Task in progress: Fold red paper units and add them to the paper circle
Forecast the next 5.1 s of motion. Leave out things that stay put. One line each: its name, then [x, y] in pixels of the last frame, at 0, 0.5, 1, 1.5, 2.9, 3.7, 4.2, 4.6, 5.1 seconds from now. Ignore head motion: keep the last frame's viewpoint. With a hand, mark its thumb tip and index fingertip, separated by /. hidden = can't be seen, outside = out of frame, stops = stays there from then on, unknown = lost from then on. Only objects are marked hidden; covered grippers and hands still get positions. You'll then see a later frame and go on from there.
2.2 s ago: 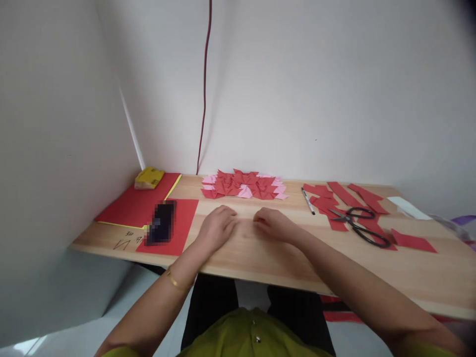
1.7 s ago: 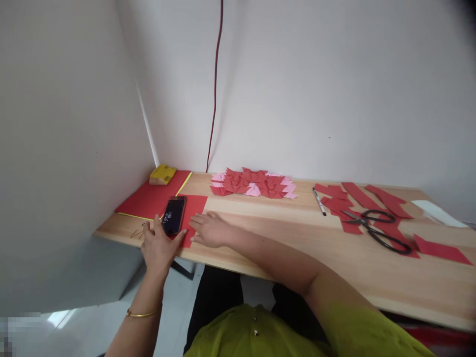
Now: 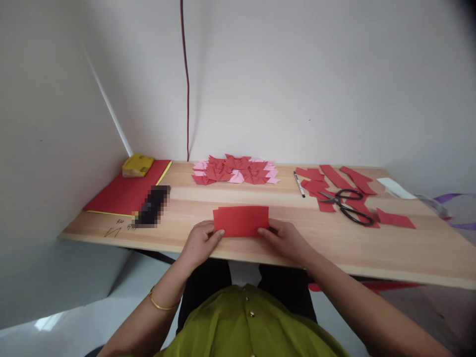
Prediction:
red paper sheet: [241, 221] [239, 221] [247, 208] [243, 201] [243, 187] stops
left hand: [223, 231]/[224, 237] [223, 227]/[217, 232] [229, 210]/[226, 211] [232, 202]/[224, 189] [228, 179]/[227, 181] stops
right hand: [261, 229]/[261, 236] [258, 226]/[261, 211] [259, 208]/[263, 198] [257, 201]/[259, 200] [262, 180]/[265, 188] [262, 180]/[264, 187] [265, 178]/[264, 181] stops

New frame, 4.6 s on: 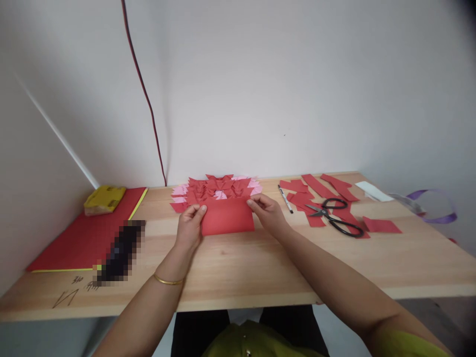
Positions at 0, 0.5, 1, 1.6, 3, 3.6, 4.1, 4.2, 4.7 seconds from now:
red paper sheet: [228, 216] [227, 217] [228, 221] [232, 223] [234, 224] [233, 225] [234, 224] [235, 224] [231, 226]
left hand: [206, 208]/[203, 211] [206, 208]/[204, 209] [210, 211]/[209, 215] [213, 215]/[213, 217] [228, 237]/[224, 217] [219, 237]/[231, 229] [229, 241]/[243, 241] [227, 241]/[241, 241] [202, 247]/[216, 247]
right hand: [250, 202]/[251, 206] [249, 202]/[250, 206] [247, 208]/[250, 213] [247, 211]/[249, 214] [245, 231]/[244, 212] [252, 235]/[243, 212] stops

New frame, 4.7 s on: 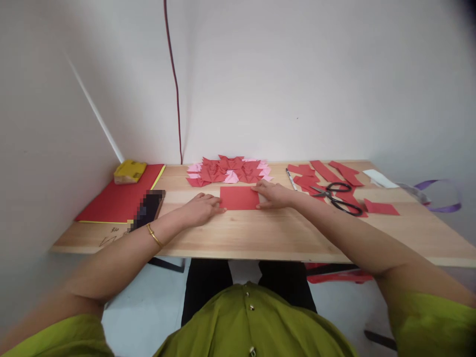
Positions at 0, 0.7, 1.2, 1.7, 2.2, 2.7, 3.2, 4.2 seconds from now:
red paper sheet: [239, 198] [239, 197] [239, 198] [239, 198] [239, 202] [236, 204] [241, 207] [243, 208]
left hand: [214, 213]/[226, 214] [215, 215]/[228, 213] [213, 215]/[227, 211] [213, 216]/[225, 212] [218, 210]/[218, 213] [227, 199]/[228, 187] [231, 198]/[230, 191] [232, 199]/[231, 190]
right hand: [258, 207]/[251, 189] [236, 213]/[230, 212] [266, 214]/[255, 212] [267, 214]/[256, 213] [256, 194]/[260, 190] [251, 202]/[255, 197] [256, 205]/[256, 200] [261, 202]/[257, 200]

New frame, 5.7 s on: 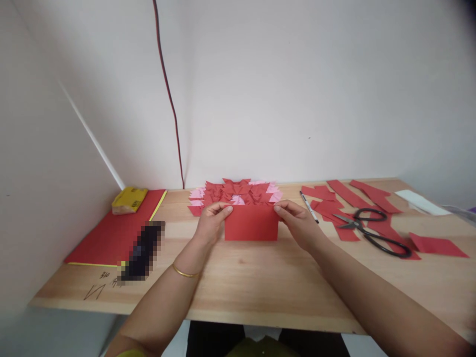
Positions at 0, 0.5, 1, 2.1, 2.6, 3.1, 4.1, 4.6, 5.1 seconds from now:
red paper sheet: [251, 222] [252, 221] [251, 220] [254, 229] stops
left hand: [233, 208]/[231, 208] [233, 208]/[231, 209] [232, 207]/[229, 207] [236, 214]/[235, 216] [237, 219]/[239, 220] [240, 220]/[247, 217] [252, 243]/[257, 227] [248, 246]/[259, 236] [245, 251]/[266, 249]
right hand: [277, 208]/[275, 212] [276, 208]/[275, 211] [275, 208]/[273, 210] [274, 214]/[272, 216] [273, 218]/[272, 219] [271, 219]/[265, 221] [268, 244]/[264, 221] [273, 248]/[264, 221] [273, 247]/[264, 220]

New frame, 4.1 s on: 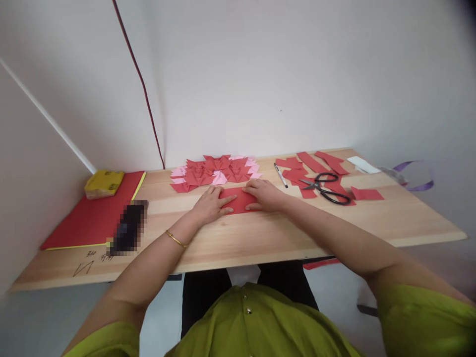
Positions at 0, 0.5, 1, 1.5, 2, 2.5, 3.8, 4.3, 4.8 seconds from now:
left hand: [232, 210]/[236, 197] [228, 212]/[238, 203] [227, 217]/[244, 213] [209, 220]/[226, 216] [208, 222]/[225, 217] [207, 221]/[225, 216] [215, 217]/[220, 216] [230, 204]/[229, 194] [229, 203]/[229, 195]
right hand: [246, 209]/[242, 191] [250, 211]/[242, 191] [250, 211]/[242, 191] [250, 210]/[242, 191] [256, 206]/[246, 195] [259, 216]/[249, 216] [297, 202]/[290, 197] [320, 189]/[326, 191] [321, 190]/[330, 192]

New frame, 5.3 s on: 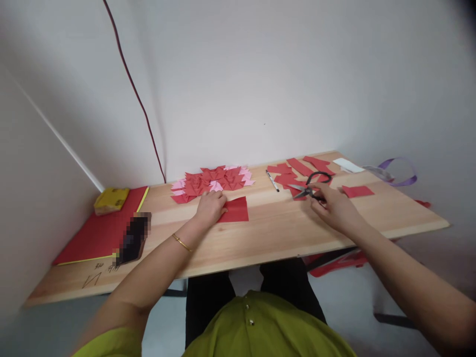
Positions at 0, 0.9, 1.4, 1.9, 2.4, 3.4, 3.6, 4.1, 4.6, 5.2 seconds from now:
black-handled scissors: [315, 188] [276, 201] [272, 199] [260, 199] [258, 208] [254, 213] [256, 214] [252, 215] [249, 217] [248, 218]
left hand: [226, 210]/[226, 203] [226, 208]/[232, 201] [224, 206]/[224, 204] [222, 206]/[221, 206] [226, 210]/[235, 204] [227, 215]/[234, 209] [227, 215]/[234, 209] unknown
right hand: [311, 201]/[307, 186] [279, 210]/[270, 202] [275, 210]/[266, 202] [264, 208]/[255, 203] [264, 217]/[254, 213] [259, 225]/[250, 220] [260, 226]/[251, 221] [257, 227]/[248, 222] [254, 229]/[245, 224] [250, 232]/[241, 226]

